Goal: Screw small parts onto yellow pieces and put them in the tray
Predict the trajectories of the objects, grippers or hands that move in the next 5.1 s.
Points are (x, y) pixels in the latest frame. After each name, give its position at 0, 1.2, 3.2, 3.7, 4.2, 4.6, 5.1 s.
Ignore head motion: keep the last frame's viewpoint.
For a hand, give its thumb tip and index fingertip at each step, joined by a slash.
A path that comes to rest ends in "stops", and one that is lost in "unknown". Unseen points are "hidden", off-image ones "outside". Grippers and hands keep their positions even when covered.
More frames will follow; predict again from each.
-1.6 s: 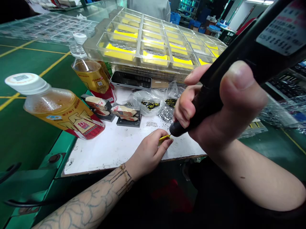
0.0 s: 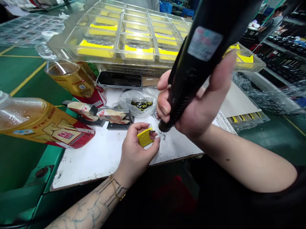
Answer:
black electric screwdriver: (201, 57) hidden hidden hidden (175, 82) hidden hidden
yellow plastic piece: (145, 137) (148, 137) (156, 139) stops
left hand: (161, 138)/(149, 127) (146, 129)/(149, 130) (164, 143)/(162, 135) (164, 144)/(162, 135) (164, 142)/(161, 136) stops

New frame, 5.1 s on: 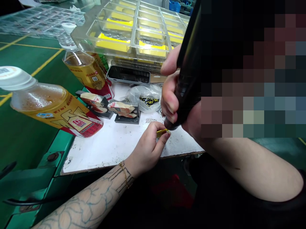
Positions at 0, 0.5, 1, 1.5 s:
black electric screwdriver: (209, 50) (219, 45) hidden hidden
left hand: (169, 134)/(167, 130) (169, 135)/(167, 129) (169, 136)/(163, 137) (170, 137)/(167, 133)

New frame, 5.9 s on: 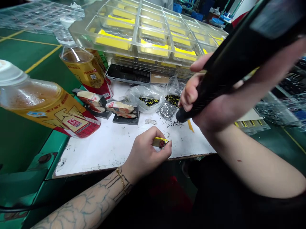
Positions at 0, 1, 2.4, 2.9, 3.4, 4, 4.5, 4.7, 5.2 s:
black electric screwdriver: (237, 51) (222, 60) hidden hidden hidden (221, 57) (223, 57) (224, 49) (185, 9)
yellow plastic piece: (160, 141) (156, 134) (159, 137) stops
left hand: (169, 143)/(164, 144) (166, 137)/(162, 130) (169, 140)/(164, 138) (169, 140)/(165, 138) (170, 141)/(165, 139) (171, 141)/(164, 139) (170, 140)/(166, 136) (170, 141)/(166, 137) (163, 133)/(162, 136)
right hand: (279, 26)/(191, 71) (256, 41)/(182, 83) unknown

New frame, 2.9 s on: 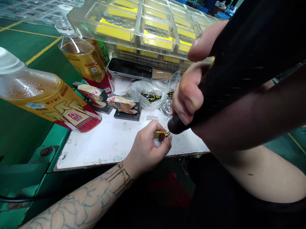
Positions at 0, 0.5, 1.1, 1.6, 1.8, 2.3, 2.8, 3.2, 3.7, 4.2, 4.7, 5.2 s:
black electric screwdriver: hidden hidden (233, 49) (233, 49) (231, 44) outside stops
yellow plastic piece: (162, 134) (162, 133) (162, 134) (162, 134) (162, 133) (162, 133) (159, 134) (160, 135) (164, 131) (158, 128) (156, 128) (155, 126)
left hand: (171, 137)/(167, 134) (171, 137)/(166, 135) (173, 137)/(166, 135) (172, 137)/(167, 133) (172, 137)/(167, 133) (165, 129)/(164, 133) (157, 121)/(155, 117) (160, 124)/(154, 113) (167, 135)/(172, 131) (163, 128)/(165, 125) (163, 127)/(164, 125) (164, 125)/(162, 122)

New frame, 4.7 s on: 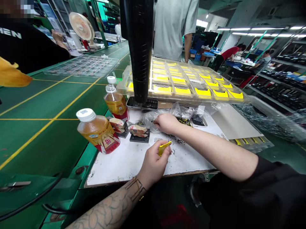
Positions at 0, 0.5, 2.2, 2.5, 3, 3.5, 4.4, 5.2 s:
yellow plastic piece: (164, 148) (163, 146) hidden (168, 141) (170, 146) (171, 147) (176, 153) (172, 151)
right hand: (155, 126)/(156, 122) (161, 117)/(161, 118) (189, 148)/(185, 146) (187, 137)/(186, 139) (176, 136)/(177, 142) (176, 139)/(177, 144) (180, 147)/(184, 153) (179, 144)/(179, 152)

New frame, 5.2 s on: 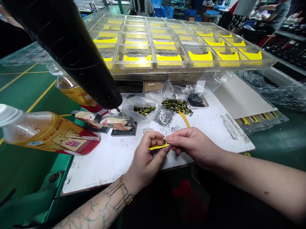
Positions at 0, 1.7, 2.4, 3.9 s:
black electric screwdriver: (74, 48) (111, 44) (212, 81) (230, 82)
yellow plastic piece: (159, 147) (150, 138) (160, 142) (163, 149)
left hand: (168, 147)/(163, 139) (148, 131)/(148, 130) (163, 139)/(163, 135) (174, 152)/(169, 138)

